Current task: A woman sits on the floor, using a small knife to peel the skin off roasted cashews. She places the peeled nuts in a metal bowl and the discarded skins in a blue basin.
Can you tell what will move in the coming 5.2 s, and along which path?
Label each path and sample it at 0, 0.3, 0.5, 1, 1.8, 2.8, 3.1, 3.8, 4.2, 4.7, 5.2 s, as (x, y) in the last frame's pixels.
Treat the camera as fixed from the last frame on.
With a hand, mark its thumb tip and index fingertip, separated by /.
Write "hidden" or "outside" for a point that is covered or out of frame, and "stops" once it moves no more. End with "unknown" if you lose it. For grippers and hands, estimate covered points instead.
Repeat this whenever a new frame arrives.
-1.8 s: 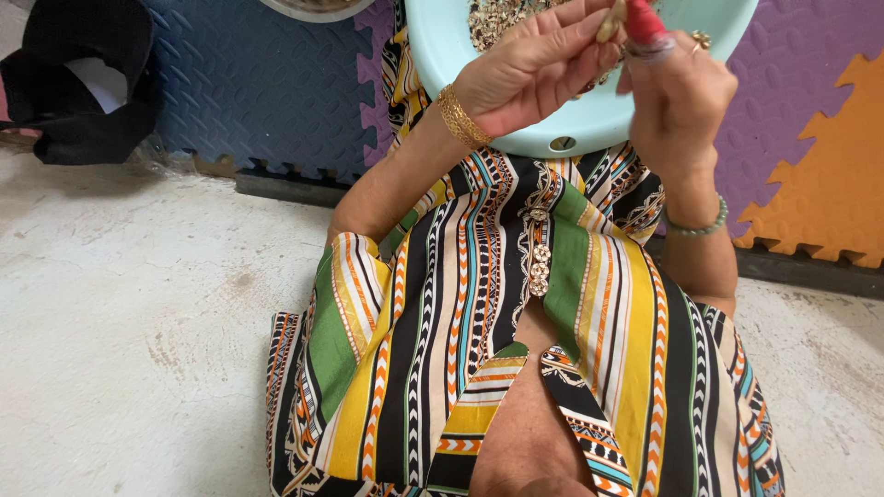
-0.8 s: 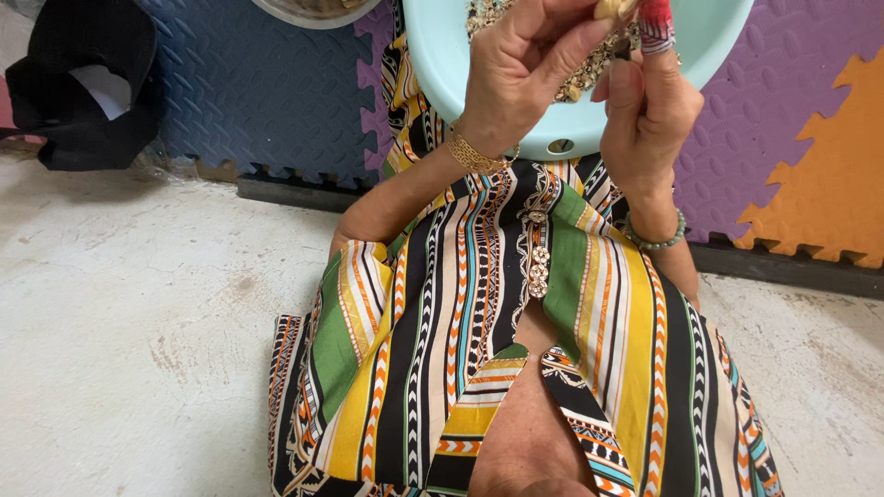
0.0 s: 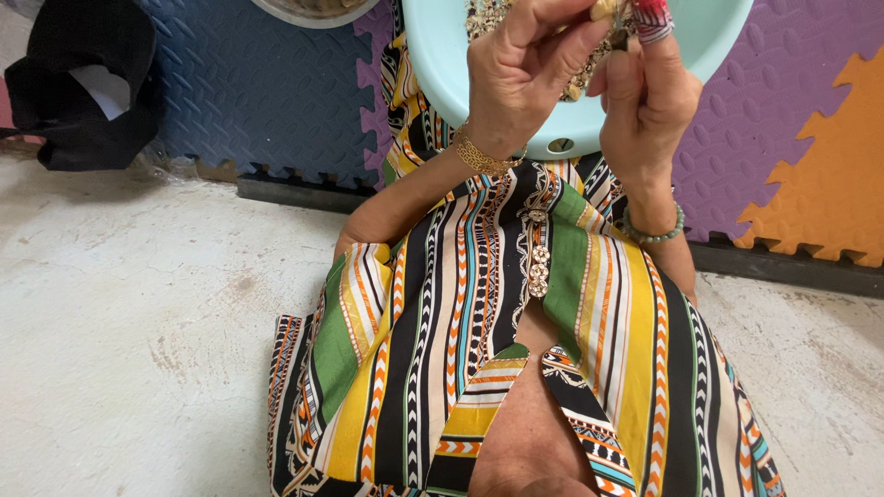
roasted cashew nut: (605, 8) (604, 15) (606, 18) (608, 26) (591, 14) (592, 18) (593, 26) (581, 12) (580, 12) (579, 16) (580, 21)
left hand: (597, 34)/outside (601, 40)/(594, 9) (599, 43)/(592, 13) (597, 53)/(593, 18) (580, 35)/outside (585, 43)/(580, 9) (585, 50)/(581, 17) (572, 34)/outside (569, 34)/outside (570, 39)/(570, 2) (564, 42)/(569, 1)
right hand: (628, 52)/outside (627, 49)/(629, 5) (629, 46)/(640, 5) (633, 44)/(630, 22) (618, 55)/(616, 17) (617, 57)/(615, 8) (628, 44)/(622, 11) (615, 54)/(609, 12) (613, 56)/(607, 12) (613, 54)/(614, 9) (624, 46)/outside

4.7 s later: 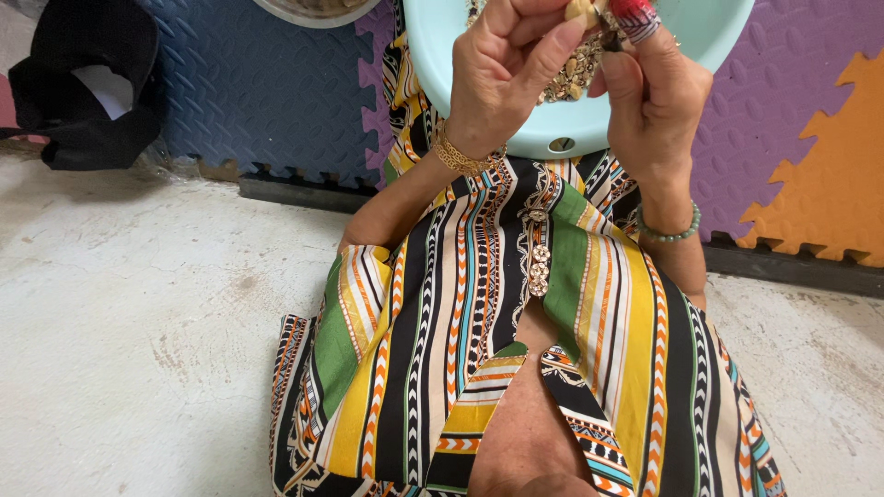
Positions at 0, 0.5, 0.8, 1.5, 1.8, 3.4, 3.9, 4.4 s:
small dark-handled knife: (610, 40) (621, 35) (613, 37) (614, 33) (609, 31) (686, 13) (680, 6) (671, 9)
right hand: (617, 51)/(618, 5) (628, 43)/outside (621, 47)/(616, 12) (624, 46)/outside (616, 47)/(610, 7) (686, 18)/outside (681, 11)/outside (676, 19)/outside

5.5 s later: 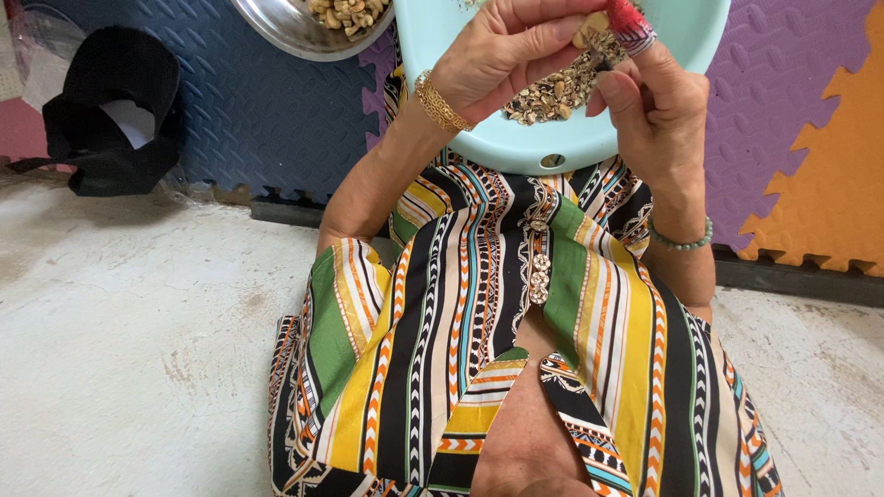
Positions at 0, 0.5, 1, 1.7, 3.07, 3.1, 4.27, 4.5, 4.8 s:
small dark-handled knife: (604, 66) (603, 56) (605, 69) (578, 90) (589, 70) stops
roasted cashew nut: (591, 28) (588, 31) (579, 23) (572, 20) (572, 30) (572, 30) (580, 22) stops
left hand: (571, 31)/outside (568, 39)/(589, 5) (560, 30)/(579, 4) (550, 35)/(573, 5) (562, 55)/(577, 8) (562, 55)/(577, 8) (559, 44)/(575, 17) (561, 46)/(578, 15) (562, 52)/(584, 13)
right hand: (606, 72)/(616, 14) (610, 69)/(609, 39) (611, 75)/(615, 17) (586, 95)/(581, 58) (593, 75)/(604, 19) (593, 75)/(603, 19) (599, 69)/(607, 6) stops

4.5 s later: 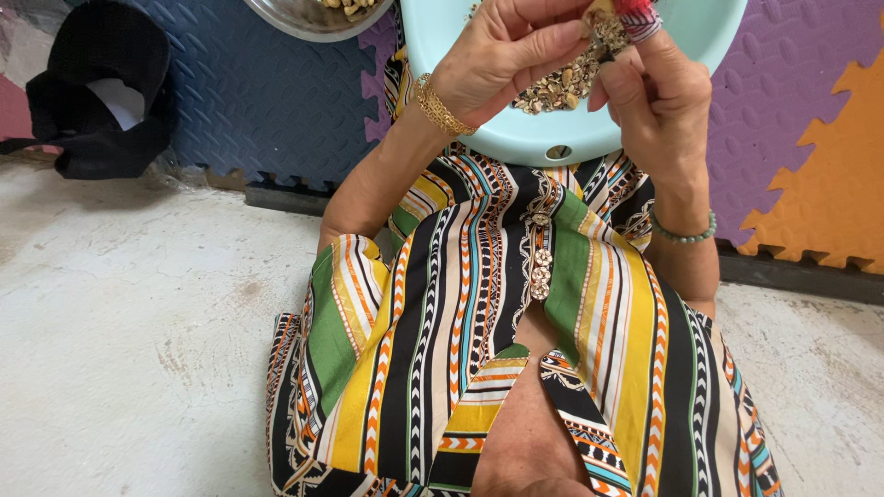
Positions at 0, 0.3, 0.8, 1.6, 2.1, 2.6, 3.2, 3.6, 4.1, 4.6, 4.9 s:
roasted cashew nut: (598, 10) (596, 13) (596, 14) (595, 17) (599, 19) (594, 23) (589, 31) (587, 25) (580, 25) stops
left hand: (575, 34)/(595, 1) (577, 41)/outside (572, 37)/(591, 2) (570, 41)/(585, 8) (573, 43)/(590, 13) (570, 47)/(585, 13) (567, 45)/(580, 16) (576, 46)/(588, 21) (567, 47)/(577, 23) (559, 35)/(569, 18) (560, 33)/(570, 18)
right hand: (609, 61)/outside (610, 62)/outside (606, 64)/outside (607, 64)/(596, 54) (610, 69)/(615, 10) (611, 63)/(612, 20) (617, 56)/(604, 19) (608, 66)/(597, 32) (605, 60)/(603, 20) (627, 62)/(596, 30) (614, 50)/(602, 10)

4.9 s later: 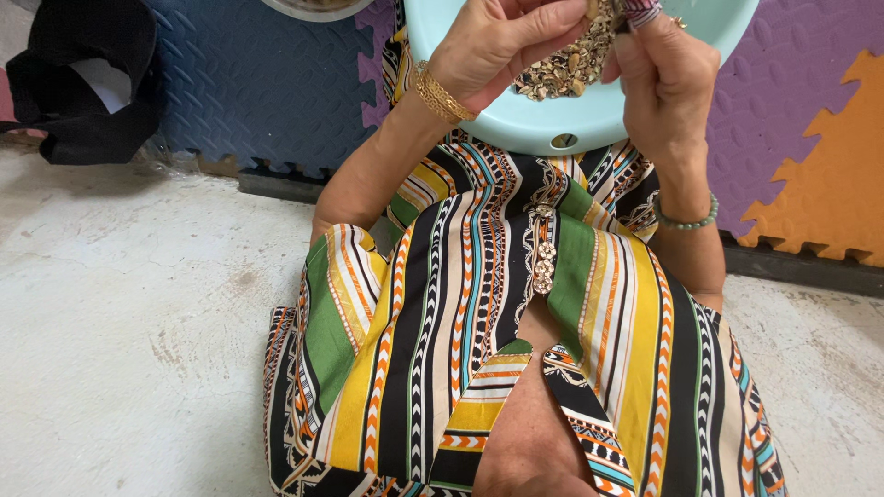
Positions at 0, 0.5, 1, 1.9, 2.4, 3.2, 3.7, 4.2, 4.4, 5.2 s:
small dark-handled knife: (620, 28) (612, 47) (610, 47) (607, 34) (609, 27) (607, 43) (644, 47) (600, 47) (599, 50) (607, 40)
roasted cashew nut: (593, 8) (597, 8) (597, 12) (594, 10) (595, 12) (590, 18) (570, 5) (578, 14) (583, 17) (584, 21)
left hand: (572, 13)/outside (570, 31)/(592, 2) (571, 36)/(593, 2) (572, 11)/outside (569, 8)/outside (579, 22)/(587, 11) outside (562, 3)/(576, 14) stops
right hand: (628, 33)/outside (619, 53)/(612, 4) (614, 50)/(617, 10) (625, 27)/(618, 45) (618, 34)/(605, 4) (616, 40)/(600, 14) (650, 46)/(634, 11) (603, 53)/outside (604, 58)/(607, 1) (612, 55)/(603, 58)

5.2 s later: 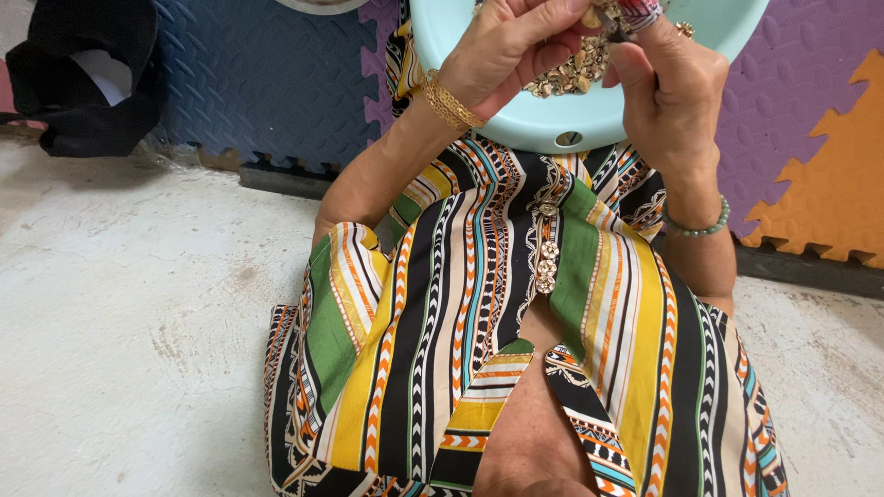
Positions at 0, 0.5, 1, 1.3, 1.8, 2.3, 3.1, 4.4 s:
small dark-handled knife: (616, 36) (613, 43) (611, 34) (612, 30) (604, 35) (611, 39) (634, 36) (608, 33)
right hand: (620, 51)/(611, 54) (618, 58)/outside (617, 42)/outside (620, 37)/(602, 35) (622, 36)/(607, 15) (620, 46)/(615, 5) (631, 40)/outside (632, 39)/(616, 13)

